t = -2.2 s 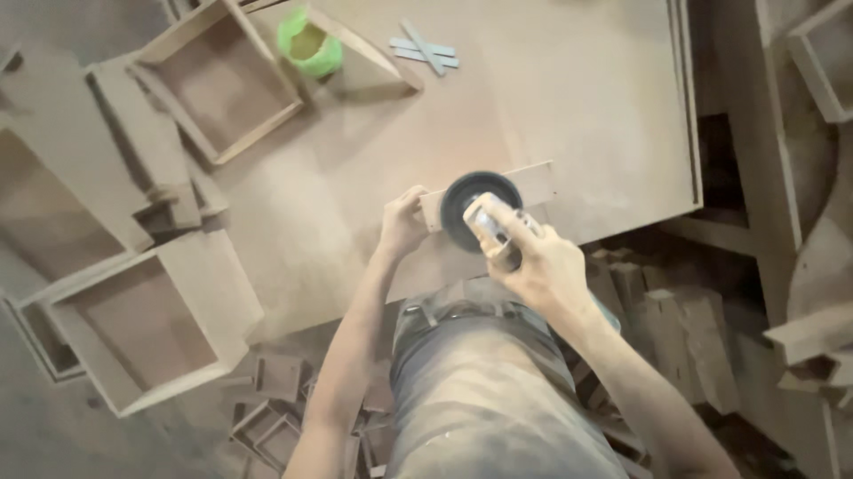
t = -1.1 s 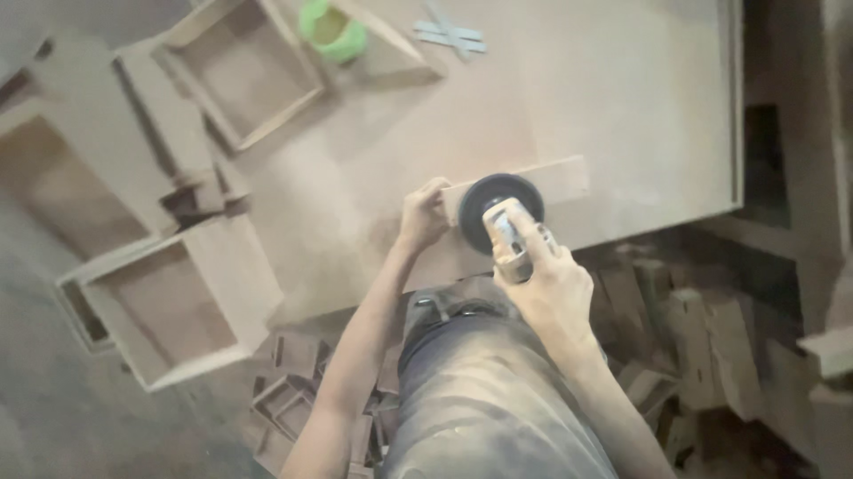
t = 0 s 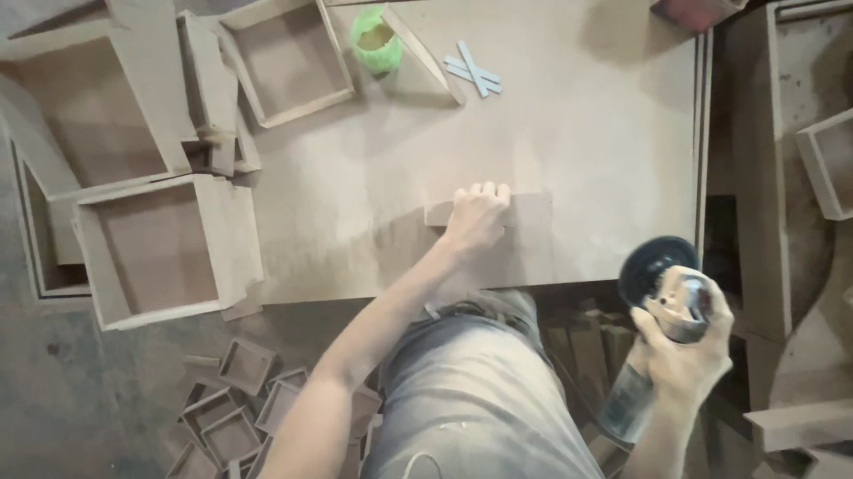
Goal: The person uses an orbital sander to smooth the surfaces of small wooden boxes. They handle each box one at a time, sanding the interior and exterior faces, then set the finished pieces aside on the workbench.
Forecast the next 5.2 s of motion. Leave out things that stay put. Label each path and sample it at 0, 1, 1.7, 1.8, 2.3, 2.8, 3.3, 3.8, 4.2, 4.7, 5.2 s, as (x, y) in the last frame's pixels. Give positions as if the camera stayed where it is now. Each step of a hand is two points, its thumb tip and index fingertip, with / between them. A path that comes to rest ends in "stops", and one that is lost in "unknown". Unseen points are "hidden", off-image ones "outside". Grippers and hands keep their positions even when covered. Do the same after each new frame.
handheld sander with black disc: (669, 314) (506, 239) (662, 315) (648, 314) (565, 237) (492, 183) (576, 188) (586, 271) (580, 191) (576, 182) (589, 242)
small square wooden box: (488, 222) (496, 222) (493, 183) (497, 195) (515, 214) (512, 215) (501, 221) (509, 200) (511, 208) stops
left hand: (497, 218)/(503, 201) (439, 217)/(443, 203) (472, 231)/(473, 222) (490, 238)/(491, 232) (472, 246)/(455, 247) (464, 250)/(458, 255) (456, 249)/(447, 257) (481, 167)/(477, 138) (477, 177)/(470, 175) stops
right hand: (636, 309)/(709, 282) (501, 266)/(502, 205) (631, 311)/(692, 285) (617, 311)/(673, 286) (544, 250)/(578, 207) (482, 204)/(489, 160) (558, 203)/(586, 159) (562, 280)/(602, 253) (559, 203)/(594, 167) (555, 196)/(590, 157) (567, 251)/(606, 222)

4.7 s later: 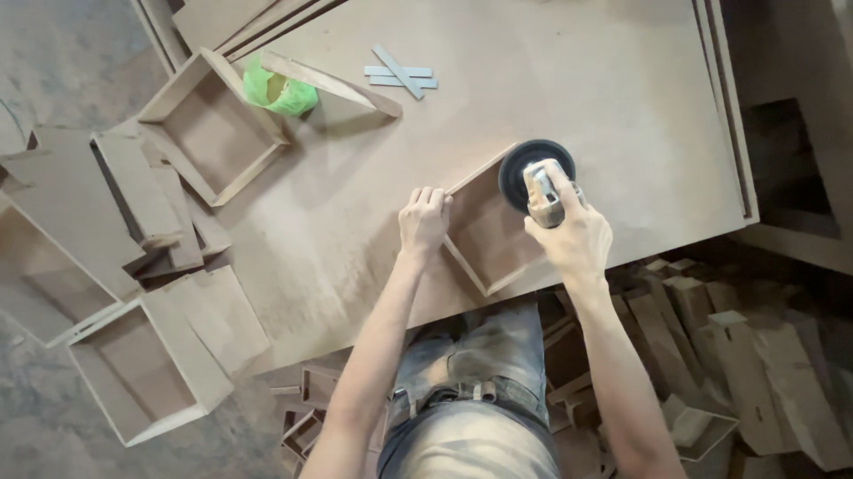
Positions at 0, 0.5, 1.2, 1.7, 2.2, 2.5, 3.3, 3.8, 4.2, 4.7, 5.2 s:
handheld sander with black disc: (545, 197) (587, 257) (608, 329) (566, 253) (626, 320) (621, 325) (494, 295) (569, 271) (536, 219) (519, 173) (558, 241)
small square wooden box: (497, 217) (500, 221) (497, 218) (492, 229) (493, 225) (484, 193) (486, 183) (482, 190) (473, 199) stops
left hand: (450, 198)/(443, 200) (448, 196)/(444, 198) (486, 166)/(485, 149) (459, 193)/(457, 188) (438, 201)/(441, 187) (438, 197)/(409, 177) (419, 171)/(416, 156) (413, 174)/(413, 161) (407, 183)/(406, 172) stops
right hand: (526, 218)/(551, 163) (563, 273)/(600, 230) (581, 338)/(628, 308) (541, 268)/(580, 229) (597, 322)/(649, 294) (593, 331)/(639, 300) (492, 318)/(486, 278) (552, 290)/(574, 244) (517, 240)/(541, 191) (507, 196)/(520, 140) (542, 260)/(563, 210)

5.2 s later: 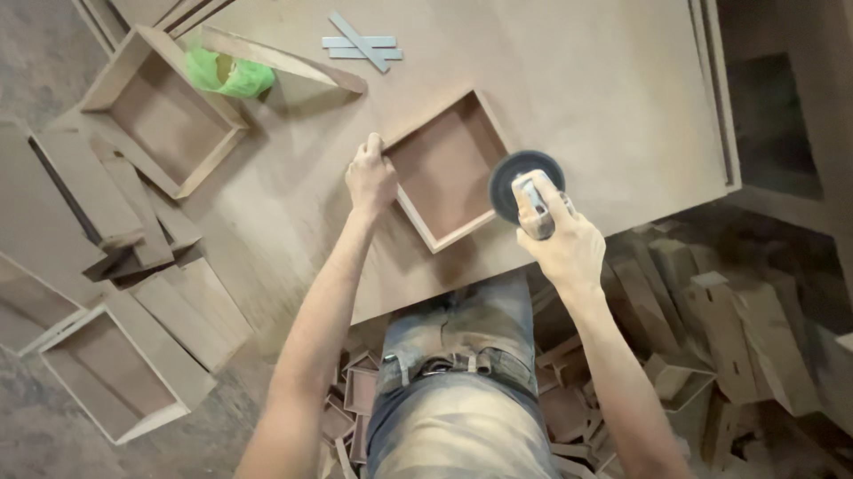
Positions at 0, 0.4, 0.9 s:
handheld sander with black disc: (536, 209) (613, 299) (634, 307)
small square wooden box: (452, 170) (458, 171) (499, 178)
left hand: (382, 157)/(381, 147) (455, 194)/(447, 179) (491, 220)/(479, 155)
right hand: (521, 230)/(539, 176) (585, 301)/(637, 268) (606, 310)/(664, 280)

